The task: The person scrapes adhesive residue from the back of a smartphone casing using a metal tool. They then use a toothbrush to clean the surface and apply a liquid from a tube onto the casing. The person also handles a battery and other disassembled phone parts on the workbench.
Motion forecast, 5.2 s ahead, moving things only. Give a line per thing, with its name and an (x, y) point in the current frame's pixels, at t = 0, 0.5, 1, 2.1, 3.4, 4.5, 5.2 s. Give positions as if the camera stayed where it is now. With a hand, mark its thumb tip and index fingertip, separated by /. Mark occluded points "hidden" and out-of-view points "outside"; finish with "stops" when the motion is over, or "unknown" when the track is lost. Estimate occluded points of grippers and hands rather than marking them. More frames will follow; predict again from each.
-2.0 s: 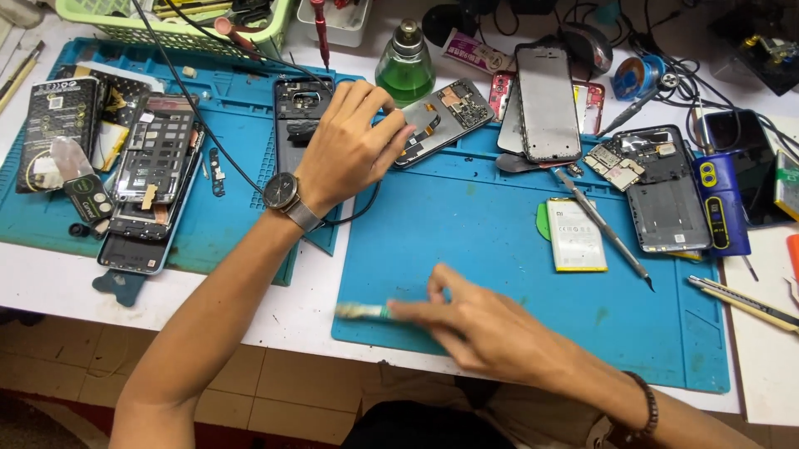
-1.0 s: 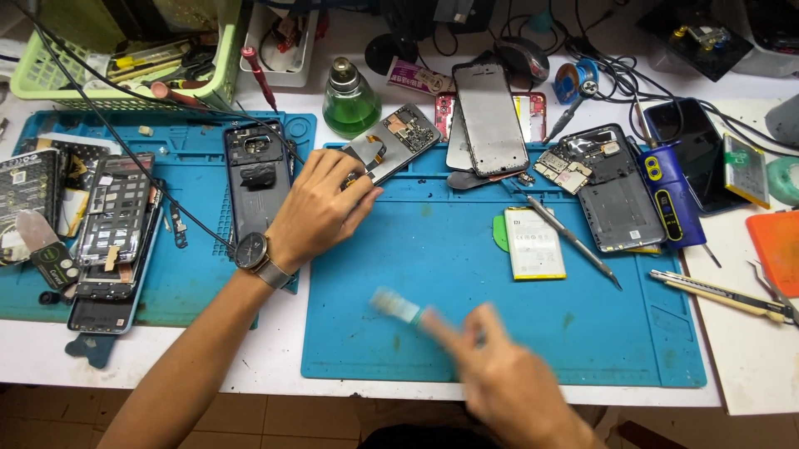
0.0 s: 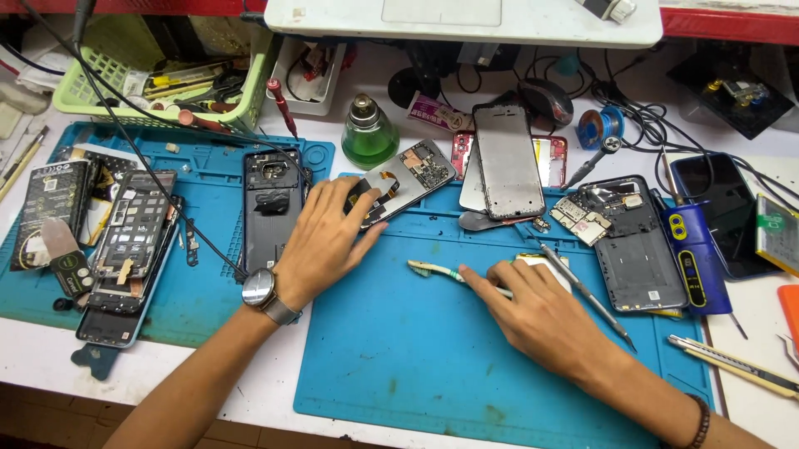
green and white toothbrush: (469, 281) (467, 299) stops
phone display panel with flex cable: (399, 183) (399, 183) (397, 188) (393, 204) (396, 207) (396, 207) (409, 232)
phone mid-frame chassis: hidden hidden hidden hidden hidden (383, 181) (396, 208)
small circuit board with copper shield: (426, 165) (426, 165) (423, 167) (421, 183) (425, 186) (427, 198) (440, 225)
left hand: (384, 224)/(374, 195) (381, 227)/(373, 188) (379, 224)/(367, 191) (381, 253)/(354, 196) (378, 253)/(355, 188) (380, 249)/(356, 192) (388, 269)/(367, 218)
right hand: (501, 292)/(463, 267) (486, 317)/(455, 283) stops

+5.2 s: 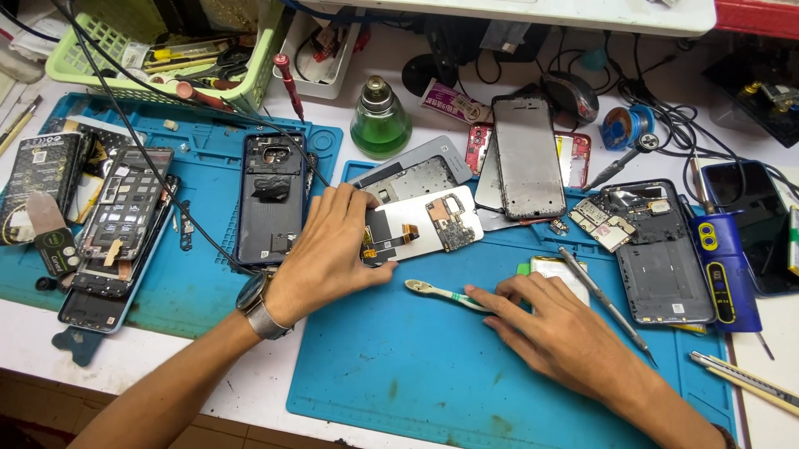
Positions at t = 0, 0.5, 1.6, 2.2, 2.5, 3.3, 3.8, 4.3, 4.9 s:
green and white toothbrush: (477, 303) (477, 307) hidden (495, 323) stops
phone display panel with flex cable: (418, 227) (431, 205) (513, 279) (485, 358) stops
white and purple glue tube: (454, 104) (454, 104) (454, 104) (454, 104) (454, 104) (454, 104) (454, 104) (441, 101) (549, 248)
left hand: (394, 265)/(374, 209) (385, 213)/(399, 176) (465, 355)/(461, 259) (429, 255)/(391, 252) (377, 248)/(430, 231) (518, 293)/(550, 246) (358, 164)/(396, 175) (415, 241)/(427, 244) (449, 259)/(442, 215)
right hand: (495, 325)/(470, 287) (498, 324)/(474, 292) (543, 298)/(530, 308) (488, 346)/(480, 322) (504, 320)/(490, 308) (652, 358)/(517, 241) (490, 125)/(495, 126) (446, 126)/(466, 109) (533, 276)/(545, 231)

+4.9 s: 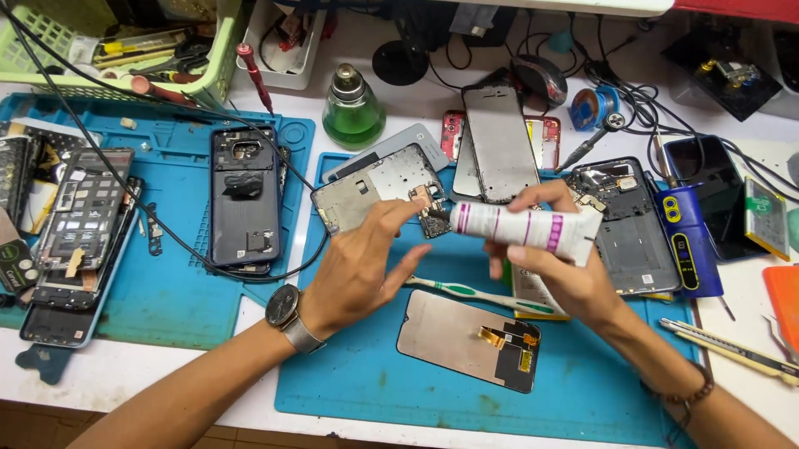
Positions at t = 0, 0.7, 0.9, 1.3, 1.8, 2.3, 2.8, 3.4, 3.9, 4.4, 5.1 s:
phone mid-frame chassis: (377, 187) (377, 187) (377, 187) (377, 187) (377, 187) (377, 187) (377, 187) (377, 187) (378, 185) (353, 160) (416, 271)
white and purple glue tube: (524, 229) (499, 278) (496, 281) (471, 293) (471, 293) (478, 264) (474, 265) (497, 246) (509, 232) (537, 222) (548, 203)
small black tube cap: (437, 215) (420, 264) (416, 262) (410, 261) (415, 259) (420, 257) (418, 254) (416, 249) (408, 260) (408, 260) hidden
left hand: (428, 247)/(418, 203) (410, 262)/(415, 264) (406, 259)/(407, 265) (418, 272)/(422, 255) (413, 255)/(390, 265) (424, 264)/(426, 254) (421, 251)/(402, 255) (416, 247)/(403, 253) (383, 223)/(354, 168) (377, 185)/(322, 96) (393, 194)/(461, 215)
right hand: (510, 258)/(519, 213) (503, 283)/(478, 255) (496, 293)/(474, 258) (471, 311)/(446, 305) (480, 313)/(444, 306) (485, 287)/(479, 236) (461, 292)/(471, 239) (500, 262)/(491, 233) (505, 249)/(518, 211) (508, 241)/(545, 203) (562, 205)/(551, 197)

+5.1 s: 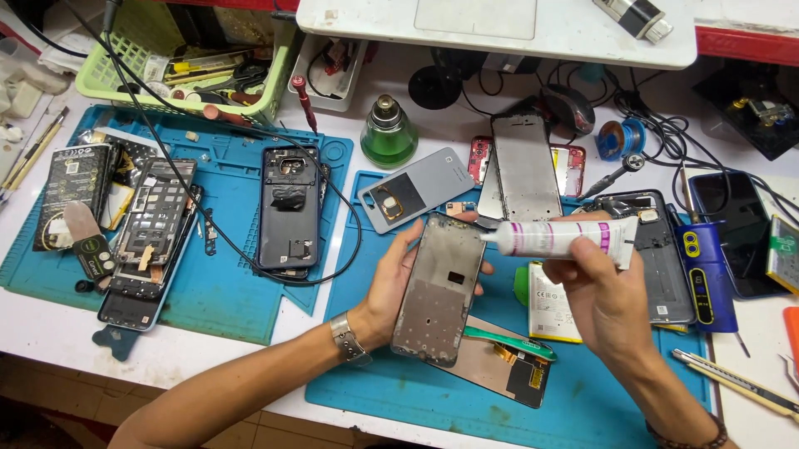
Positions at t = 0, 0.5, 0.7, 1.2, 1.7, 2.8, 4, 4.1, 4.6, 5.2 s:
phone mid-frame chassis: (438, 289) (424, 313) (421, 299) (425, 302) (427, 304) (410, 280) (382, 287) (383, 283) (417, 275) (420, 273)
white and purple glue tube: (562, 239) (525, 292) (530, 289) (518, 276) (463, 270) (446, 230) (435, 250) (433, 245) (439, 231) (440, 230)
blue electric glue-remover tool: (707, 278) (707, 278) (707, 278) (707, 278) (707, 278) (776, 271) (548, 291) (548, 291) (556, 276) (553, 278)
left hand: (421, 221)/(481, 243) (412, 253)/(465, 258) (404, 237)/(458, 237) (441, 274)/(464, 280) (430, 277)/(477, 255) (419, 264)/(442, 222) (381, 253)/(432, 261) (383, 246)/(432, 252) (430, 268)/(442, 276) (430, 265)/(451, 246)
right hand: (574, 242)/(565, 233) (527, 303)/(520, 273) (535, 298)/(526, 269) (532, 298)/(524, 259) (551, 281)/(559, 277) outside/(764, 229) (542, 299)/(520, 270) (541, 299)/(519, 268) (535, 285)/(545, 244) (532, 288)/(545, 247)

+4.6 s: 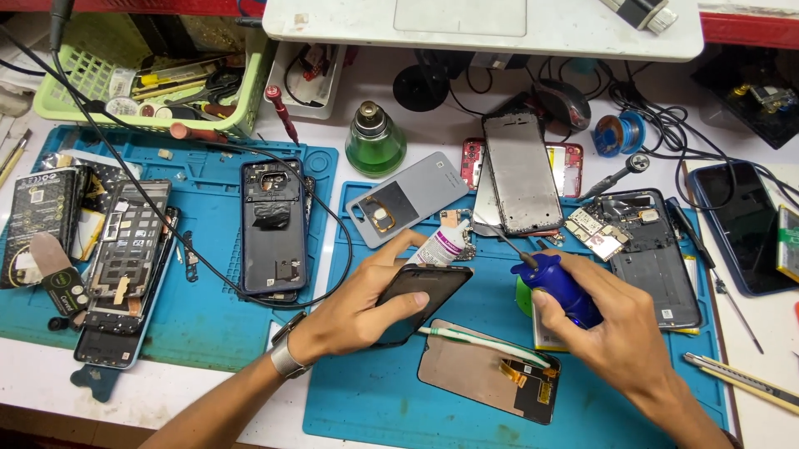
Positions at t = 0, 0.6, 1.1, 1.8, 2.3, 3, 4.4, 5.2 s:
phone mid-frame chassis: (413, 303) (416, 301) (397, 307) (379, 326) (377, 327) (375, 326) stops
white and purple glue tube: (434, 252) (436, 251) (443, 251) (428, 282) (427, 284) (425, 286) (416, 312) (415, 310)
blue electric glue-remover tool: (561, 289) (558, 291) (563, 289) (542, 310) (542, 312) (542, 310) (542, 320) (542, 317)
left hand: (427, 295)/(440, 299) (427, 292)/(448, 266) (403, 284)/(447, 278) (377, 293)/(426, 306) (373, 296)/(422, 307) (375, 296)/(419, 309) (374, 295)/(418, 308) (374, 291)/(418, 301)
right hand: (539, 301)/(547, 255) (537, 303)/(547, 257) (545, 298)/(553, 259) (529, 321)/(520, 284) (531, 323)/(526, 287) (529, 323)/(521, 286) (530, 334)/(509, 291) (529, 333)/(512, 299)

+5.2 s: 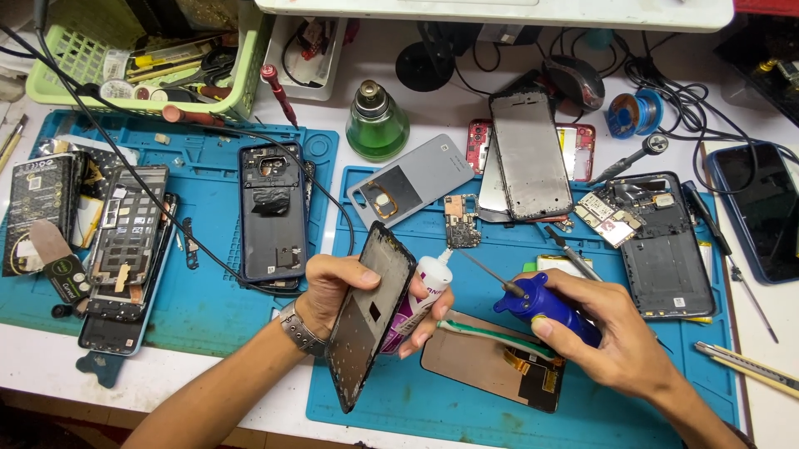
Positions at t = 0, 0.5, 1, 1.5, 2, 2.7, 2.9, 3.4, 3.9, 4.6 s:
green and white toothbrush: (482, 333) (482, 333) (482, 333) (482, 333) (482, 333) (480, 337) (490, 325) (611, 264) (612, 276) (612, 276)
phone mid-frame chassis: (371, 314) (371, 316) (374, 315) (410, 312) (417, 322) (408, 344) (392, 314) (404, 324) (442, 336) (438, 342)
white and purple glue tube: (416, 302) (417, 303) (419, 295) (428, 296) (437, 307) (442, 294) (421, 267) (422, 304) (451, 314) (519, 279)
blue electric glue-remover tool: (549, 309) (549, 308) (602, 291) (744, 199) (712, 210) (715, 228) stops
left hand: (373, 283)/(419, 293) (374, 284)/(422, 297) (374, 282)/(423, 290) (412, 261)/(471, 245) (415, 268)/(479, 258) (404, 278)/(470, 286) (377, 247)/(443, 246) (393, 260)/(458, 261) (415, 274)/(472, 256) (430, 285)/(485, 249)
right hand: (535, 324)/(518, 288) (535, 324)/(516, 281) (600, 296)/(580, 250) (713, 196)/(785, 167) (693, 204)/(749, 183) (482, 346)/(487, 311) (489, 336)/(494, 323) (622, 292)/(639, 293) (491, 338)/(496, 324) (518, 311)/(520, 243)

